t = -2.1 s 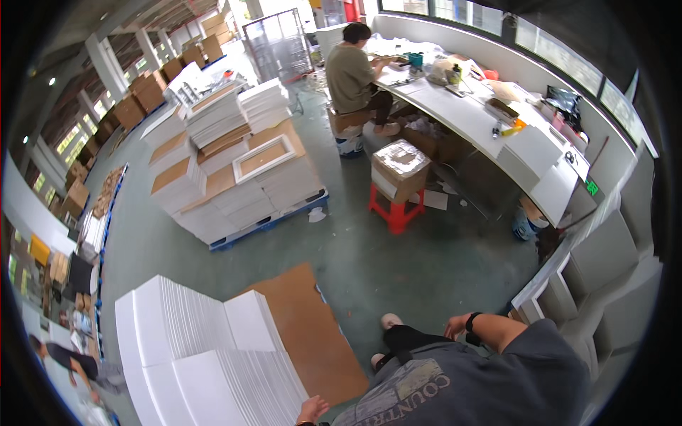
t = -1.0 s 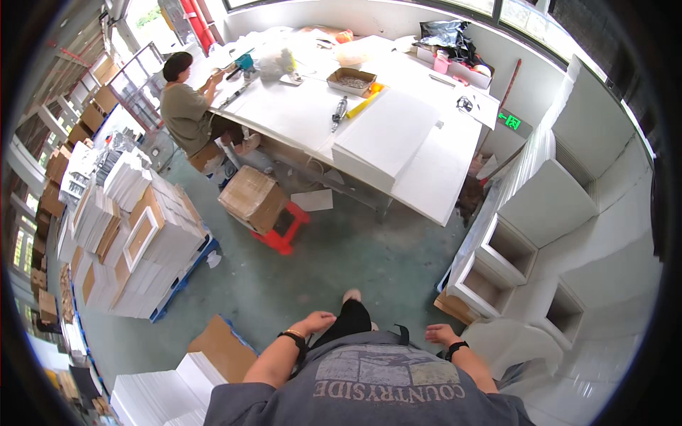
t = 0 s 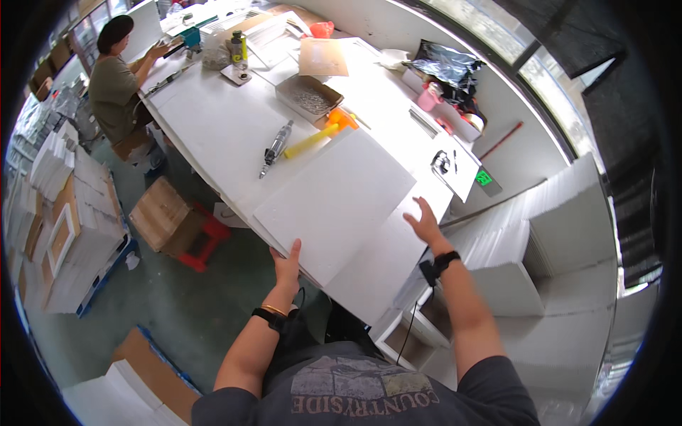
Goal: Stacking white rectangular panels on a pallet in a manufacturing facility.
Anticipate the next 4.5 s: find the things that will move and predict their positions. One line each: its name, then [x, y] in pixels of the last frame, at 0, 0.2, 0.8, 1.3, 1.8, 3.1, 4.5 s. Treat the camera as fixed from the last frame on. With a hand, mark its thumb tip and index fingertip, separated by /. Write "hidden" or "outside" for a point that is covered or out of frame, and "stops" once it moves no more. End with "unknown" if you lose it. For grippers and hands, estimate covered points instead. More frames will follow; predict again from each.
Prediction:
stack of white rectangular panels: [335, 204] [329, 201] [323, 201] [323, 198] [326, 199] [333, 209] [326, 287]
left hand: [298, 241]/[278, 239] [290, 244]/[277, 243] [280, 249]/[282, 246] [283, 249]/[275, 246] [287, 249]/[279, 246] [282, 256]/[278, 248] [268, 319]/[256, 300]
right hand: [403, 216]/[414, 198] [392, 173]/[404, 158] [362, 158]/[367, 159] [366, 158]/[367, 162] [373, 151]/[363, 168] [396, 152]/[373, 172] [411, 246]/[394, 247]

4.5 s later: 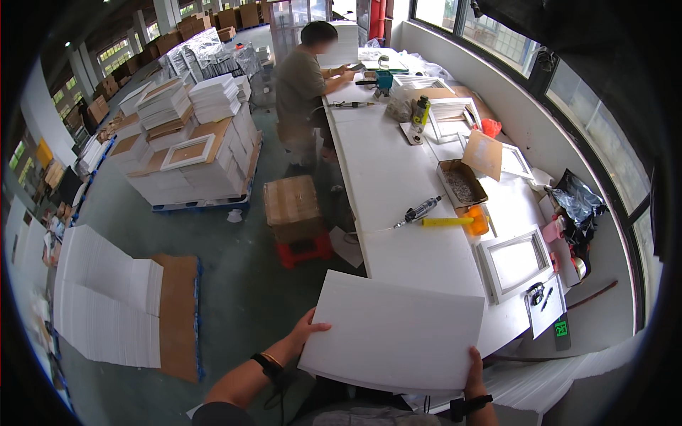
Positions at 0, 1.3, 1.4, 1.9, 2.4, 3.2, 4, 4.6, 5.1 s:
stack of white rectangular panels: [394, 334] [218, 351] [214, 350] [172, 323] [156, 321] [134, 338] [127, 382] [116, 374] [106, 364]
left hand: [331, 327]/[331, 310] [183, 392]/[185, 381] [181, 390]/[182, 380] [153, 369]/[156, 364] [143, 371]/[148, 368] [127, 389]/[137, 384] outside outside/[135, 423] [114, 414]/[124, 414]
right hand: [474, 347]/[459, 342] [270, 298]/[266, 308] [264, 295]/[261, 304] [200, 257]/[205, 269] [175, 254]/[181, 267] [143, 291]/[151, 295] [119, 328]/[132, 334] [107, 322]/[117, 329] [101, 317]/[109, 324]

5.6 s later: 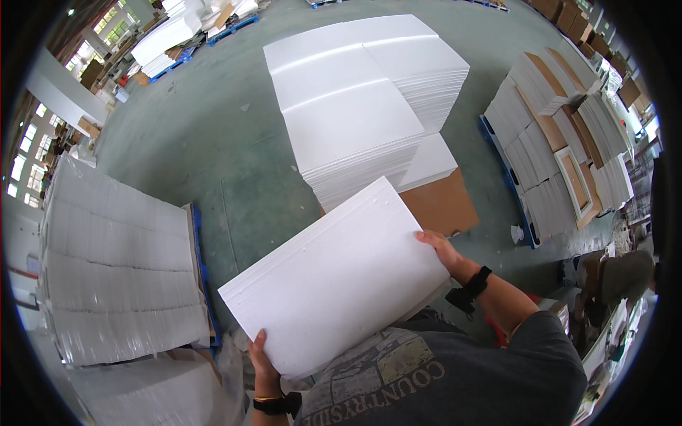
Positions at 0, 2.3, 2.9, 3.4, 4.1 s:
stack of white rectangular panels: [338, 277] [191, 128] [181, 84] [203, 63] [241, 39]
left hand: [263, 334]/[266, 319] [147, 159]/[160, 161] [148, 108]/[158, 108] [170, 83]/[180, 84] [219, 34]/[228, 39]
right hand: [419, 233]/[406, 242] [226, 99]/[227, 110] [189, 56]/[203, 65] [208, 37]/[228, 44] [243, 30]/[256, 39]

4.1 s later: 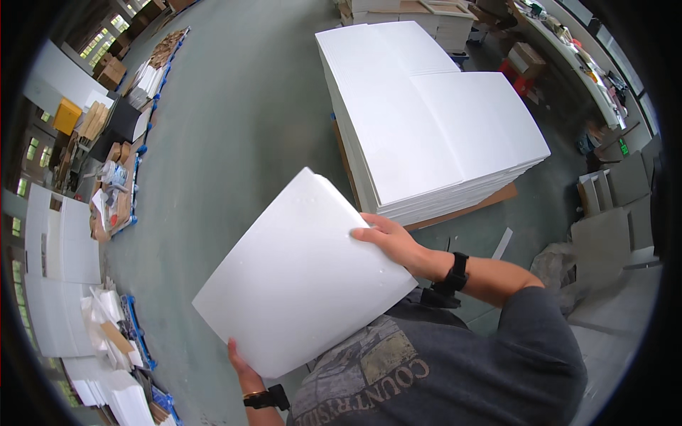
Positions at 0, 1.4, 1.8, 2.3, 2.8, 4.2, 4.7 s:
stack of white rectangular panels: [302, 275] [396, 143] [414, 133] stops
left hand: [229, 341]/[241, 324] [372, 82]/[377, 98] [399, 73]/[402, 90] [398, 77]/[399, 93] [396, 79]/[398, 94] [386, 75]/[380, 96] [385, 81]/[379, 99]
right hand: [356, 234]/[352, 222] [458, 240]/[450, 232] [459, 228]/[455, 222] [462, 220]/[455, 218] [461, 214]/[455, 211] [458, 210]/[451, 209] [457, 207]/[450, 206]

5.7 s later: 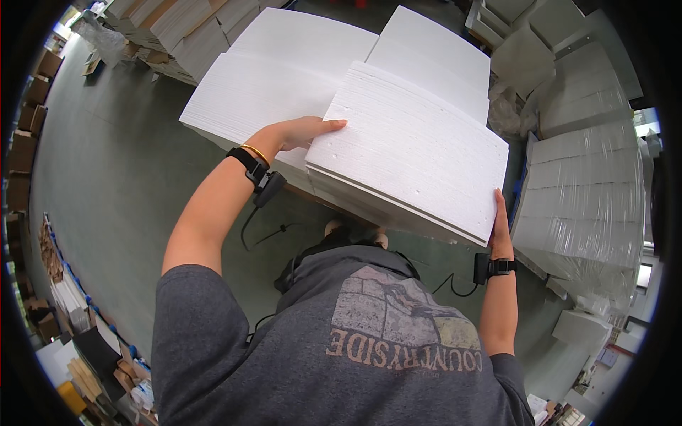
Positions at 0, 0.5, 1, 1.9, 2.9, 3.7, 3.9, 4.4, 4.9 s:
stack of white rectangular panels: [410, 150] [415, 151] [415, 154] [402, 151] [389, 157] [396, 164] [401, 163] [385, 176] [386, 178]
left hand: [346, 123]/[337, 133] [334, 119]/[323, 130] [331, 117]/[317, 127] [321, 114]/[311, 127] [286, 111]/[281, 101] [391, 265]/[378, 252] [418, 259]/[399, 246] [399, 257]/[382, 255] [407, 259]/[395, 258]
right hand: [499, 190]/[482, 187] [494, 187]/[477, 185] [493, 191]/[474, 187] [502, 197]/[485, 197] [437, 238]/[437, 224] [452, 167]/[449, 156] [456, 171]/[450, 160] [451, 170]/[447, 165] [450, 173]/[446, 166]

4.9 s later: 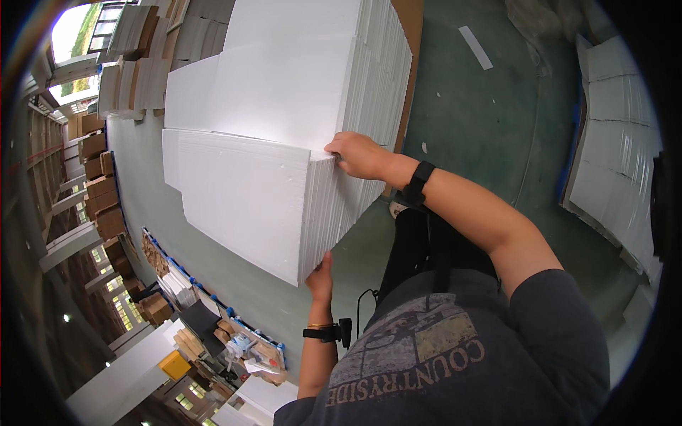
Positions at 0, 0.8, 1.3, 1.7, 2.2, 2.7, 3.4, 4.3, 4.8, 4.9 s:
stack of white rectangular panels: [247, 202] [256, 203] [255, 204] [254, 205] [254, 204] [252, 203] [252, 204] stops
left hand: [326, 255]/[321, 251] [304, 260]/[317, 250] [307, 261]/[320, 252] [309, 260]/[321, 249] [309, 264]/[323, 252] [309, 264]/[322, 253] [307, 266]/[323, 253] [335, 260]/[333, 243] [333, 251]/[325, 235] [334, 252]/[325, 236]
right hand: [342, 162]/[331, 156] [339, 152]/[336, 154] [339, 154]/[340, 166] [337, 156]/[342, 167] [335, 159]/[331, 157] [333, 158]/[331, 160] [336, 158]/[335, 161] [350, 163]/[345, 163] [348, 191]/[340, 184] [349, 193]/[341, 184]

